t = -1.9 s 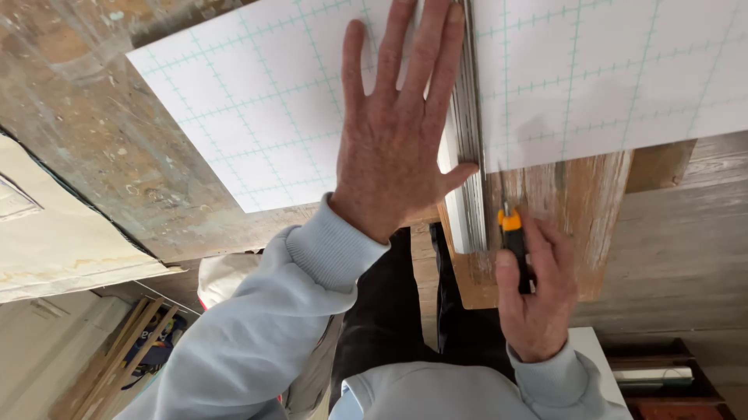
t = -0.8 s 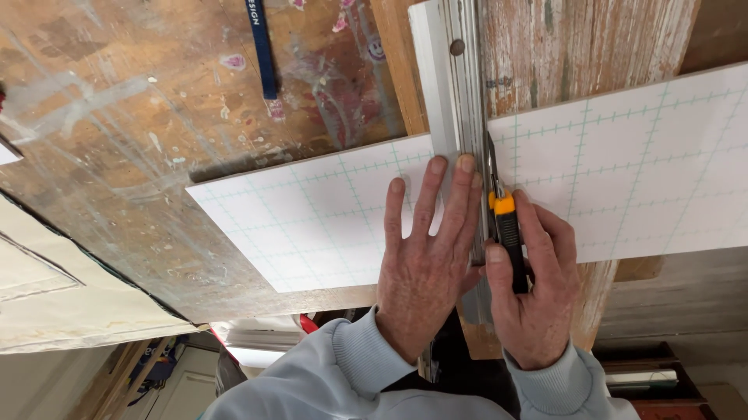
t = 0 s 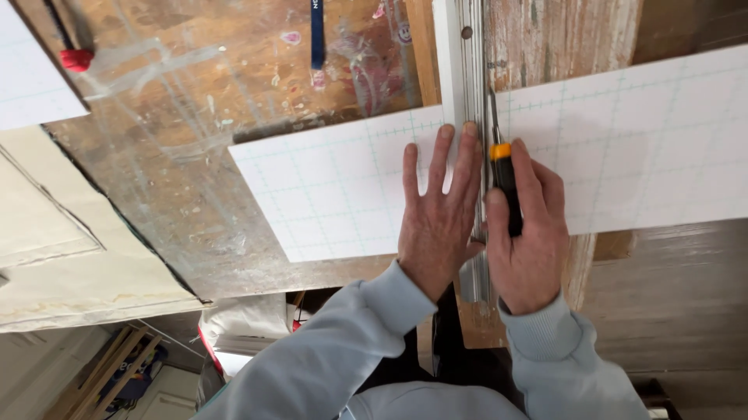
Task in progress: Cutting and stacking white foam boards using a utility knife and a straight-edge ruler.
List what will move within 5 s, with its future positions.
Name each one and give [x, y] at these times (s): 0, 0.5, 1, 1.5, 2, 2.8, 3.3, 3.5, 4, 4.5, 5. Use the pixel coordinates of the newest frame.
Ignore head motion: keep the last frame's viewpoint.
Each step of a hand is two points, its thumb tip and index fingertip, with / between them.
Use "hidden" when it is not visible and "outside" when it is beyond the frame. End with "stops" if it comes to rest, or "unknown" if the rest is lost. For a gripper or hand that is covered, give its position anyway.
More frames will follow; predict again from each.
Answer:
yellow and black utility knife: [503, 173] [507, 159] [508, 164] [505, 185] [502, 231] [502, 319] [529, 181] [515, 160] [505, 164] [502, 177] [497, 234]
left hand: [487, 245]/[475, 141] [487, 243]/[486, 132] [482, 227]/[488, 124] [482, 235]/[485, 123] [478, 234]/[481, 125] [480, 236]/[477, 123] [479, 240]/[488, 125] [478, 236]/[489, 126] [479, 237]/[489, 125] [481, 233]/[489, 123] [476, 234]/[483, 123]
right hand: [497, 192]/[519, 144] [502, 176]/[524, 125] [503, 184]/[526, 134] [504, 203]/[522, 156] [499, 251]/[516, 208] [499, 330]/[511, 299] [529, 202]/[545, 152] [517, 178]/[530, 132] [505, 181]/[519, 137] [503, 197]/[517, 155] [496, 252]/[507, 213]

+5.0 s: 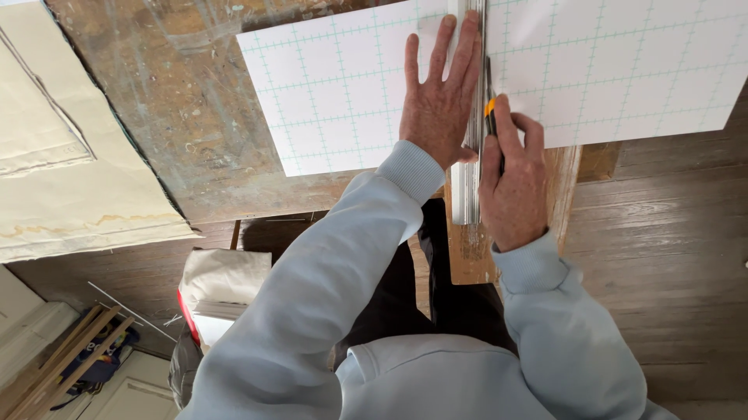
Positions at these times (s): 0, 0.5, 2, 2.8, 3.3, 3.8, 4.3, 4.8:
yellow and black utility knife: [492, 120] [488, 182] [493, 66] [484, 183] [507, 211] [500, 44] [491, 84] [484, 170]
right hand: [491, 139]/[502, 97] [488, 201]/[497, 161] [498, 102]/[508, 40] [484, 206]/[493, 165] [501, 230]/[517, 192] [499, 69]/[513, 9] [492, 108]/[506, 58] [484, 190]/[492, 151]

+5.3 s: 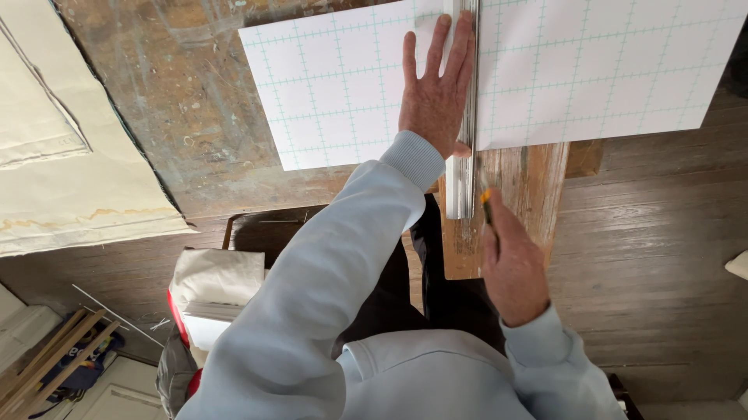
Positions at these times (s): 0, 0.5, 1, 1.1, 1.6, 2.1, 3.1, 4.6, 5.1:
yellow and black utility knife: [487, 212] [499, 36] [489, 70] [486, 90] [482, 180] [510, 113] [507, 188] [659, 171] [487, 177]
left hand: [463, 155]/[470, 31] [462, 154]/[474, 30] [462, 154]/[477, 33] [460, 155]/[475, 33] [461, 152]/[470, 31] [464, 155]/[472, 33] [464, 151]/[470, 32] [467, 157]/[466, 30] [458, 160]/[485, 43]
right hand: [484, 230]/[494, 190] [497, 59]/outside [489, 91]/[502, 40] [487, 111]/[499, 61] [482, 202]/[492, 156] [506, 136]/[523, 83] [500, 207]/[513, 161] [640, 192]/[636, 188] [477, 197]/[498, 151]

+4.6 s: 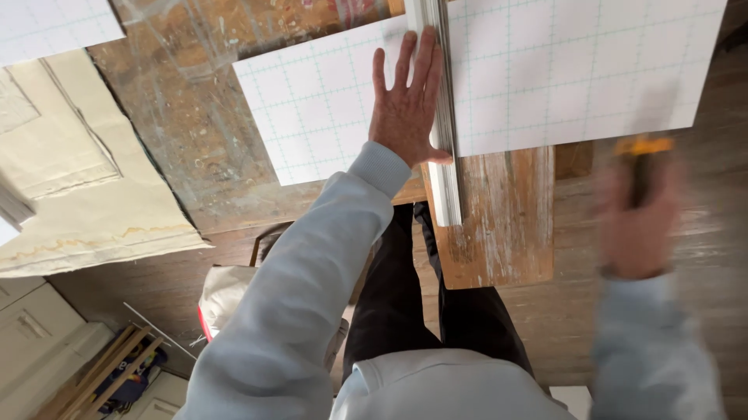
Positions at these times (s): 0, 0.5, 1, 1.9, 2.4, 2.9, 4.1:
yellow and black utility knife: [642, 167] [459, 181] [449, 179] [604, 179] [669, 167] [659, 156] [452, 168]
white gridded foam board piece: [582, 65] [582, 65] [582, 65] [582, 65] [582, 65] [572, 75] [562, 73]
left hand: [450, 164]/[434, 46] [442, 168]/[453, 57] [444, 167]/[454, 56] [448, 169]/[456, 60] [449, 168]/[457, 59] [451, 167]/[457, 60] [446, 166]/[452, 62]
right hand: [623, 189]/[621, 185] [453, 201]/[464, 156] [448, 198]/[456, 151] [576, 181]/[593, 172] [659, 135]/[679, 133] [640, 126]/[667, 129] [448, 184]/[463, 140]

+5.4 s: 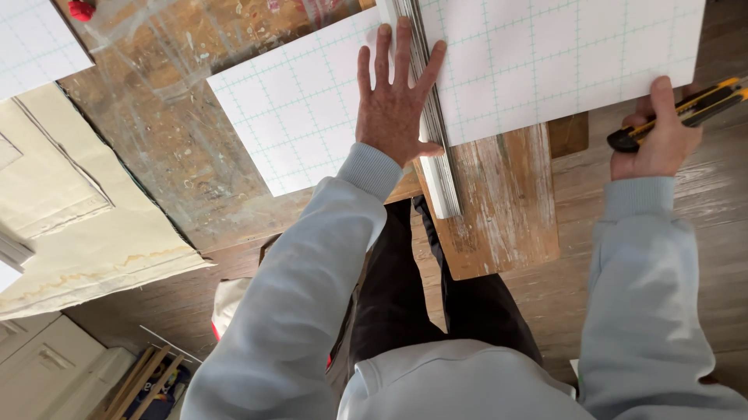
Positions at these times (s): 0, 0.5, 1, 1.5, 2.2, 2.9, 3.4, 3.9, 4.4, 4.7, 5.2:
yellow and black utility knife: [684, 114] [688, 120] [649, 163] [592, 170] [437, 181] [240, 223] [151, 214] [180, 194] [150, 200] [74, 255] [180, 297]
white gridded foam board piece: [328, 103] [328, 103] [328, 103] [307, 109] [216, 175] [143, 208] [205, 177] [218, 121] [206, 120] [149, 213] [104, 287]
white gridded foam board piece: [563, 44] [582, 40] [559, 80] [474, 115] [298, 168] outside [85, 267] [129, 195] [115, 194] [35, 312] [28, 353]
left hand: [444, 154]/[438, 40] [446, 156]/[425, 37] [291, 148]/[210, 147] [210, 169]/[208, 156] [97, 289]/[102, 268] outside [24, 319]/outside [90, 232]/[52, 225] [95, 225]/[55, 218] [33, 343]/[35, 321] [45, 379]/[68, 365]
right hand: [667, 84]/[688, 82] [685, 89]/[696, 90] [658, 137]/[657, 142] [562, 162]/[587, 144] [405, 181]/[422, 155] [211, 242]/[211, 202] [141, 245]/[138, 221] [140, 199]/[141, 166] [117, 208]/[121, 170] [69, 271]/[47, 241] [179, 307]/[178, 287]

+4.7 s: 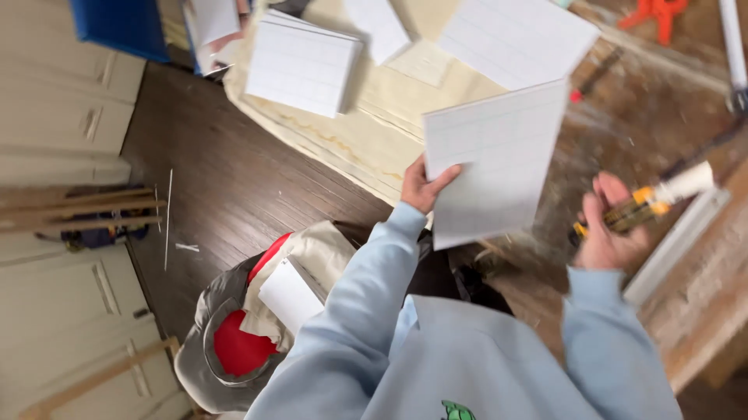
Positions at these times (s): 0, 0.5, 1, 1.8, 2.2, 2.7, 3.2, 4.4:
yellow and black utility knife: [631, 210] [530, 244] [467, 188] [421, 96] [573, 133] [719, 265] [715, 257] [686, 263]
white gridded foam board piece: [491, 160] [313, 113] [322, 109] [372, 108] [495, 106] [663, 203] [664, 204] [664, 213]
white gridded foam board piece: [491, 165] [313, 116] [318, 110] [354, 102] [484, 102] [665, 206] [669, 206] [671, 217]
left hand: [456, 169]/[451, 153] [277, 131]/[282, 137] [288, 125]/[292, 125] [316, 113]/[317, 94] [428, 109]/[428, 87] [609, 182]/[607, 162] [612, 186]/[607, 169] [615, 195]/[609, 176]
right hand: [589, 198]/[608, 180] [504, 241]/[514, 231] [445, 193]/[450, 184] [396, 97]/[407, 74] [531, 121]/[557, 100] [691, 232]/[722, 237] [693, 225]/[726, 225] [666, 261]/[705, 264]

